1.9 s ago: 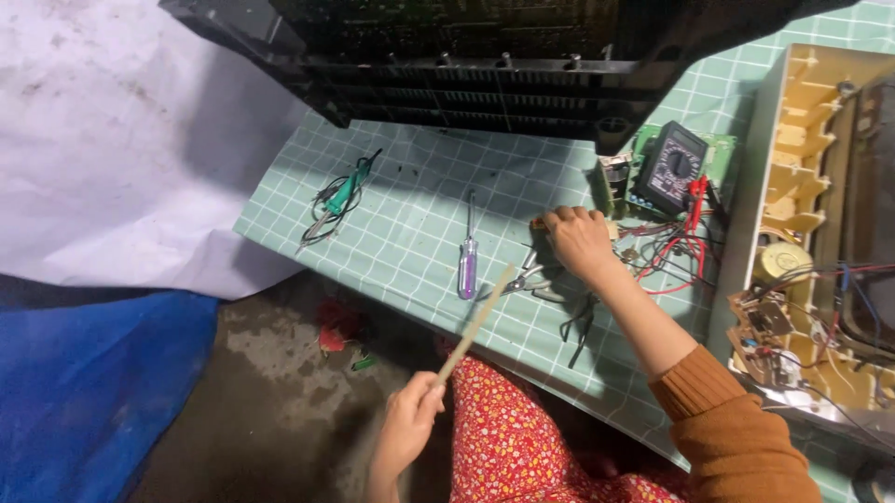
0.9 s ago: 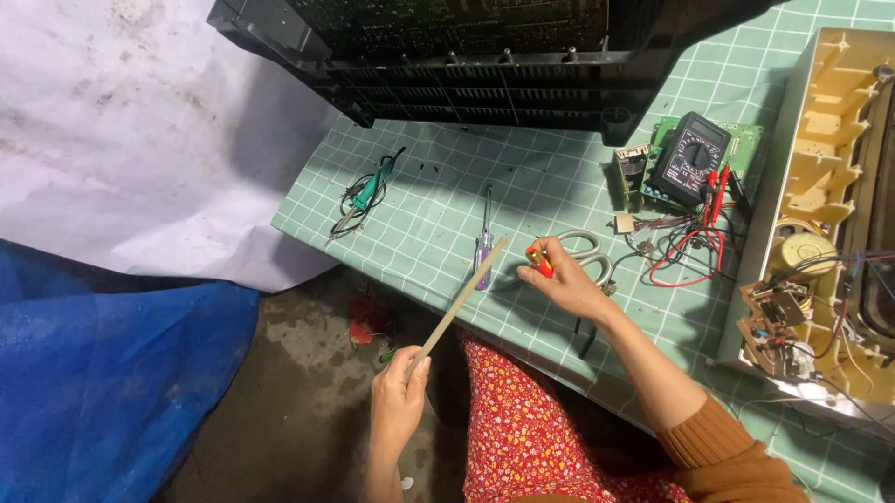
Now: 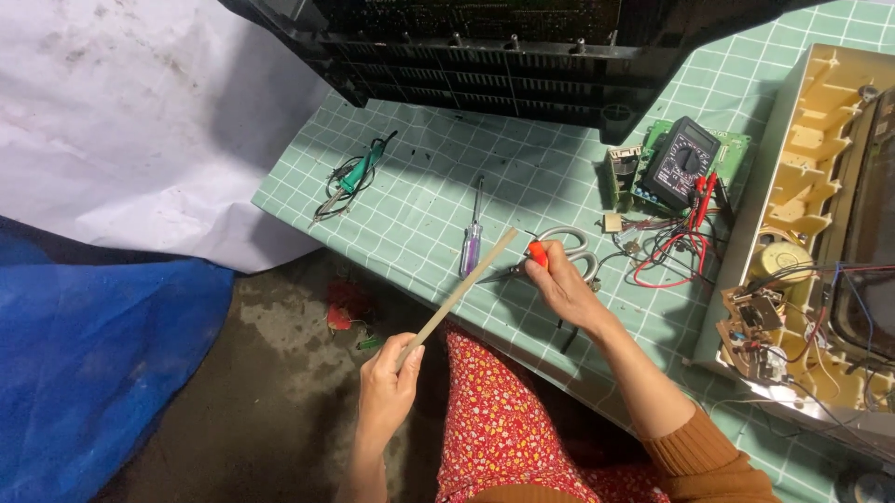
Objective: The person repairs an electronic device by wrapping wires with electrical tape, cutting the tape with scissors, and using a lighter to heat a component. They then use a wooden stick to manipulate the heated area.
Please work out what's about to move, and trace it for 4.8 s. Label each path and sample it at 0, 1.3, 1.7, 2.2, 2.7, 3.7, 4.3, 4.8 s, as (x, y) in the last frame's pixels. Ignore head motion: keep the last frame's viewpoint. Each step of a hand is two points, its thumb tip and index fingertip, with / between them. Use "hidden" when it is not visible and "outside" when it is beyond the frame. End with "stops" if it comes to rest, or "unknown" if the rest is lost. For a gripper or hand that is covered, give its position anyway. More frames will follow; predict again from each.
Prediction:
long pale yellow glue stick: (454, 298) (470, 297) (468, 295) (466, 296) (466, 293) (550, 299) (844, 477) outside
red-orange lighter: (538, 254) (539, 266) (544, 261) (542, 258) (581, 218) (591, 221) stops
left hand: (417, 352)/(417, 345) (432, 348)/(429, 340) (427, 347)/(426, 339) (429, 347)/(426, 337) (430, 345)/(426, 333) (531, 362)/(524, 327) (637, 392)/(635, 351) (741, 385)/(747, 360)
right hand: (529, 264)/(538, 268) (544, 245)/(540, 287) (545, 241)/(544, 282) (549, 237)/(542, 281) (576, 223)/(584, 217) (538, 309)/(543, 288) (816, 471)/(820, 434) outside

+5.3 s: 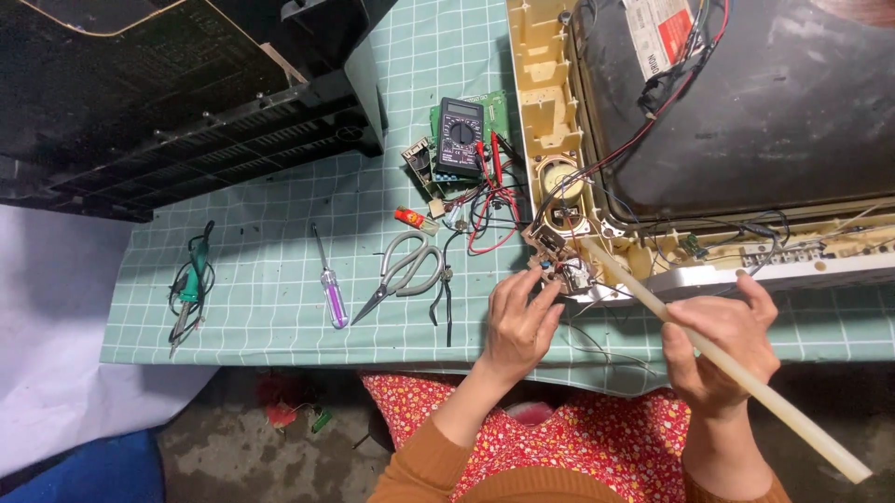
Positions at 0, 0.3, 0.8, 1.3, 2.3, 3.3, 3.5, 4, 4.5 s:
long pale yellow glue stick: (713, 352) (699, 352) (691, 343) (687, 340) (695, 327) (704, 331) (707, 326) (701, 315) (704, 317)
right hand: (671, 325)/(670, 316) (651, 324)/(648, 319) (646, 316)/(645, 311) (646, 313)/(646, 306) (646, 300)/(653, 295) (653, 307)/(660, 298) (658, 307)/(666, 296) (655, 299)/(659, 289) (658, 299)/(660, 287)

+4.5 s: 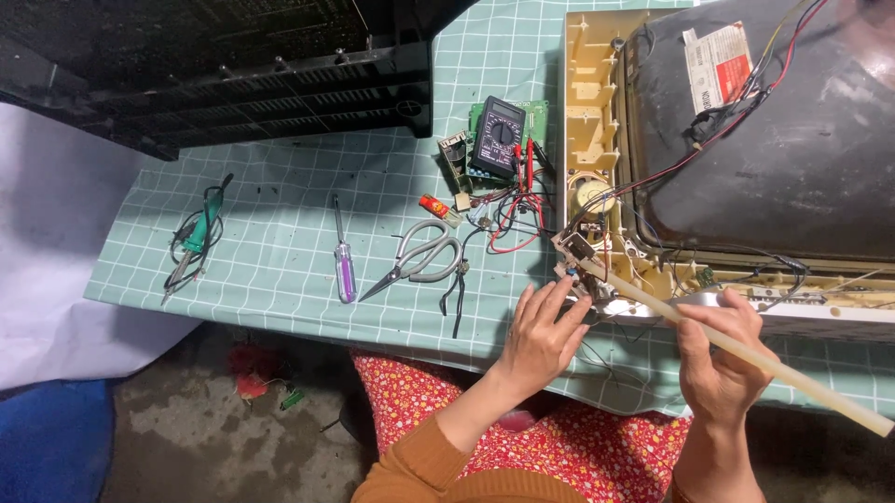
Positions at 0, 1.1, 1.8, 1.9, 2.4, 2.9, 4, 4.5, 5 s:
long pale yellow glue stick: (727, 342) (724, 343) (717, 334) (715, 335) (710, 335) (707, 334) (733, 345) (729, 346) (742, 348)
right hand: (685, 319)/(687, 308) (683, 319)/(684, 309) (676, 312)/(679, 303) (673, 311)/(675, 303) (669, 310)/(670, 304) (668, 310)/(670, 304) (690, 322)/(689, 314) (686, 322)/(685, 312) (701, 320)/(703, 314)

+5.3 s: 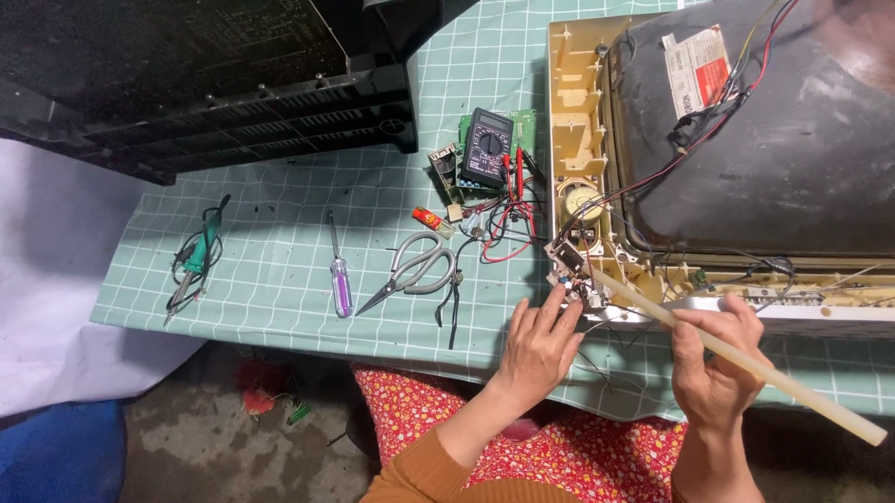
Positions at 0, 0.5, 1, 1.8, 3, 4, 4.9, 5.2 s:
long pale yellow glue stick: (726, 349) (725, 356) (714, 360) (714, 346) (708, 342) (695, 356) (694, 357) (701, 361)
right hand: (680, 324)/(681, 313) (677, 328)/(678, 318) (671, 331)/(673, 327) (663, 318)/(669, 308) (662, 315)/(667, 302) (654, 330)/(657, 324) (655, 329)/(658, 326) (663, 330)/(663, 329)

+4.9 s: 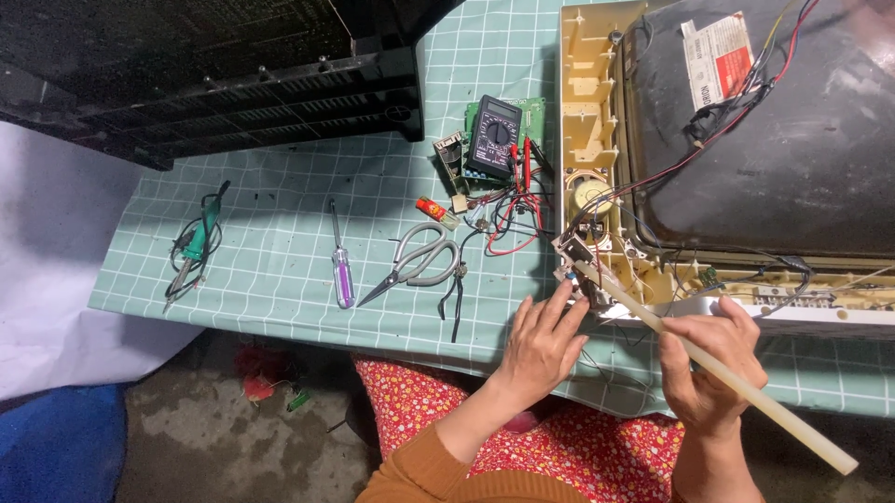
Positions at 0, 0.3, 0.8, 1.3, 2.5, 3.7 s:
long pale yellow glue stick: (705, 359) (713, 364) (724, 364) (722, 364) (728, 365) (726, 374)
right hand: (665, 330)/(668, 326) (674, 331)/(674, 329) (678, 328)/(677, 327) (678, 327)/(673, 330) (684, 329)/(680, 325) (686, 336)/(681, 336)

